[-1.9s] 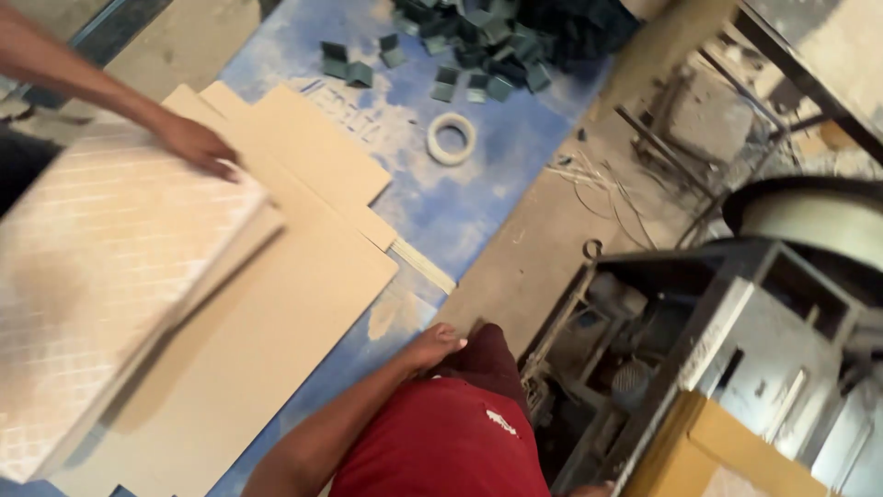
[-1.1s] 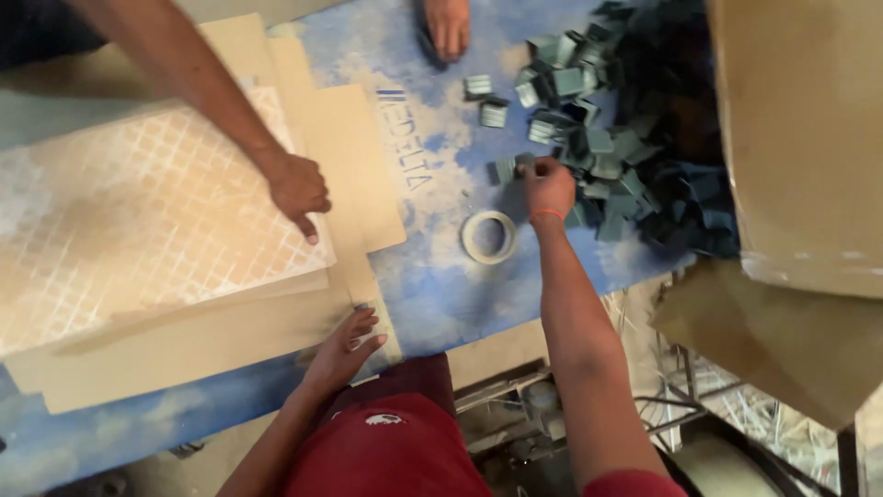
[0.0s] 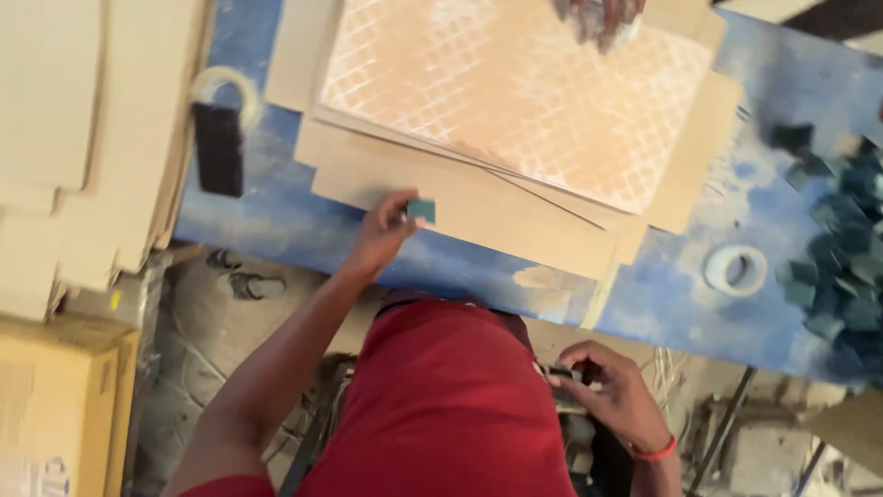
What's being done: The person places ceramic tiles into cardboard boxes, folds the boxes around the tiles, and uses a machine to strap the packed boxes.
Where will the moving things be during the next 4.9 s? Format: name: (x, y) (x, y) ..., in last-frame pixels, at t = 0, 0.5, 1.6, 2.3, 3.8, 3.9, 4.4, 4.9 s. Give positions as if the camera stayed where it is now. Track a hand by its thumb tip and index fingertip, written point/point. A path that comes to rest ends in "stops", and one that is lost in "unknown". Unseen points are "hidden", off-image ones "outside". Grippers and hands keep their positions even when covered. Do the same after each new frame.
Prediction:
yellow cardboard box: (504, 110) (504, 110) (504, 110) (504, 110) (438, 108) (442, 107) (464, 78) (492, 63)
dark green corner protector: (421, 211) (361, 112) (273, 153) (322, 132) (286, 175) hidden hidden hidden
dark green corner protector: (566, 373) (585, 376) (587, 223) (617, 232) (601, 193) hidden hidden hidden
left hand: (419, 220)/(414, 195) (345, 124)/(361, 98) (263, 155)/(255, 144) (313, 125)/(317, 118) (284, 169)/(278, 167) (291, 169)/(289, 158) (378, 77)/(306, 68) (386, 97)/(341, 20)
right hand: (558, 383)/(564, 365) (600, 382)/(594, 363) (598, 216)/(591, 215) (630, 234)/(611, 229) (602, 192)/(606, 194) (603, 212)/(612, 194) (591, 226)/(596, 220) (579, 223)/(593, 213)

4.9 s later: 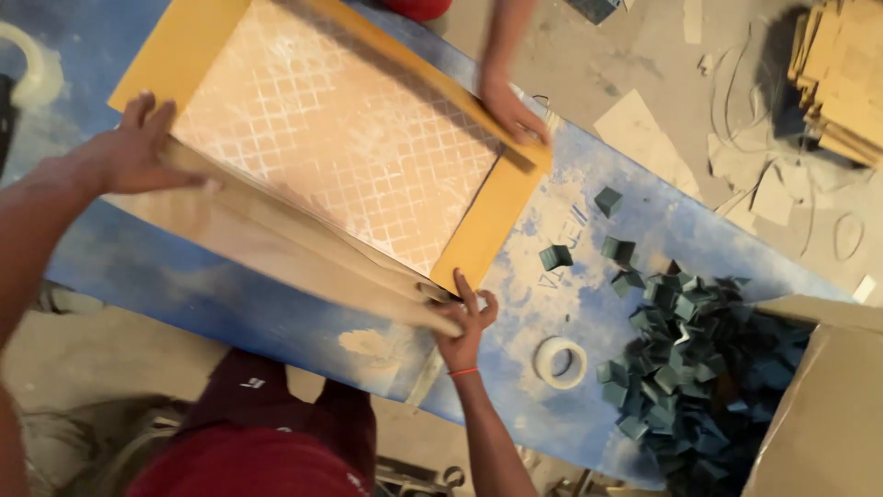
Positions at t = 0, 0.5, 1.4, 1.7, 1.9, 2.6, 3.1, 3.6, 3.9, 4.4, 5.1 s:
yellow cardboard box: (331, 152) (350, 167) (388, 465) outside outside outside outside outside outside outside outside
ceramic tile stack: (338, 138) (340, 206) (289, 348) (322, 379) (321, 448) outside outside outside outside outside outside
left hand: (209, 180)/(155, 96) (203, 235)/(134, 150) unknown
right hand: (427, 315)/(438, 307) (473, 260)/(517, 225) (353, 479)/(404, 458) outside outside outside outside outside outside outside outside

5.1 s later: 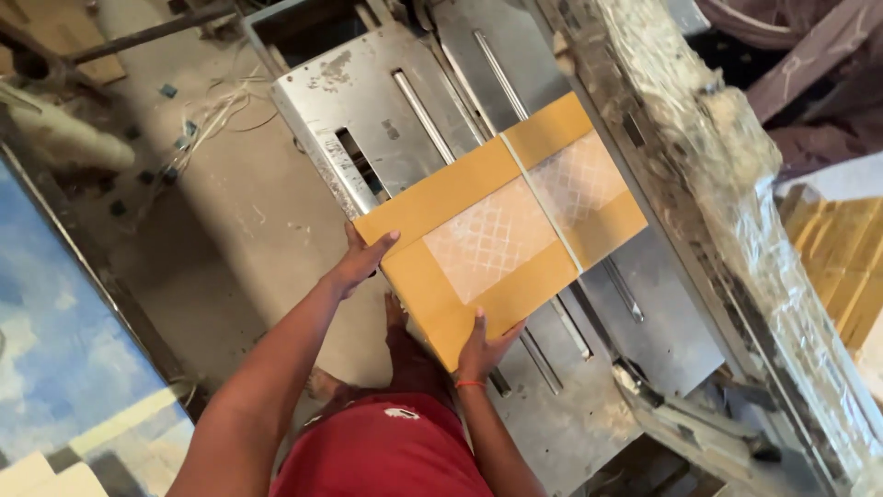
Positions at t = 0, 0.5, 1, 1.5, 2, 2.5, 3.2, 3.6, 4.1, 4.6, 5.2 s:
yellow cardboard box: (504, 228) (531, 178) (413, 177) hidden hidden hidden hidden hidden hidden hidden hidden
ceramic tile stack: (521, 218) (564, 153) hidden hidden hidden hidden hidden hidden hidden hidden hidden
dark green corner protector: hidden hidden outside outside outside (149, 389) (119, 430) (124, 435) (109, 443) (127, 437) (196, 362)
left hand: (394, 231)/(352, 218) (361, 275)/(345, 258) (238, 341)/(238, 330) outside outside (125, 475)/(106, 461) outside outside outside outside outside
right hand: (480, 309)/(523, 312) (524, 257)/(571, 264) unknown

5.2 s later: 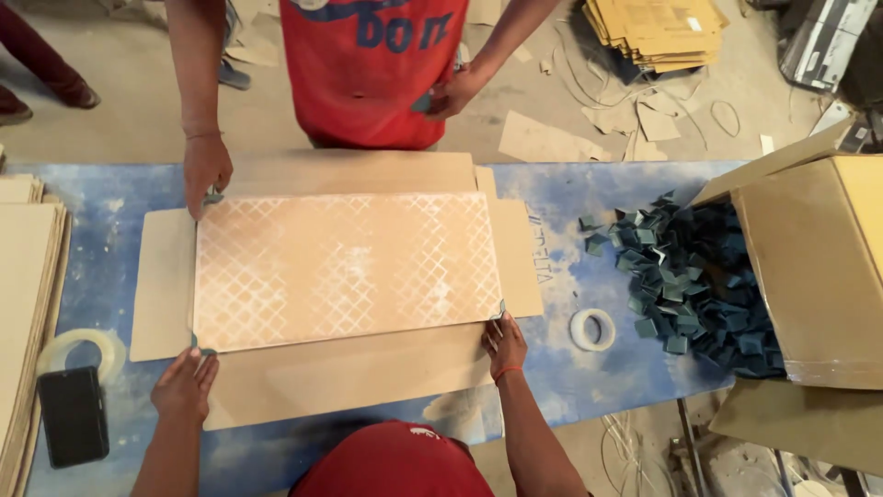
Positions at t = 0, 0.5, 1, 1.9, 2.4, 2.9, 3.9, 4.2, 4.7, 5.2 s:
yellow cardboard box: (342, 283) (342, 283) (342, 283) (349, 304) (347, 292) (379, 276) (412, 226) (410, 250) (443, 374) outside
ceramic tile stack: (345, 271) (345, 271) (345, 271) (345, 271) (345, 271) (345, 271) (405, 257) (388, 290) (379, 400) (460, 453)
dark green corner protector: (200, 347) (204, 366) (209, 377) (210, 388) hidden hidden hidden hidden hidden hidden
left hand: (197, 353)/(193, 350) (200, 370)/(180, 375) (207, 383)/(184, 387) (209, 391)/(198, 395) (197, 382)/(188, 370) (296, 309)/(223, 321) (289, 259)/(266, 241) (257, 227)/(253, 245) (317, 247)/(310, 254) unknown
right hand: (508, 314)/(504, 310) (503, 302)/(531, 309) (505, 314)/(540, 321) (502, 308)/(512, 316) (504, 334)/(508, 305) (528, 349)/(519, 336) (522, 269)/(534, 250) (525, 261)/(527, 238) (531, 446)/(557, 431) outside

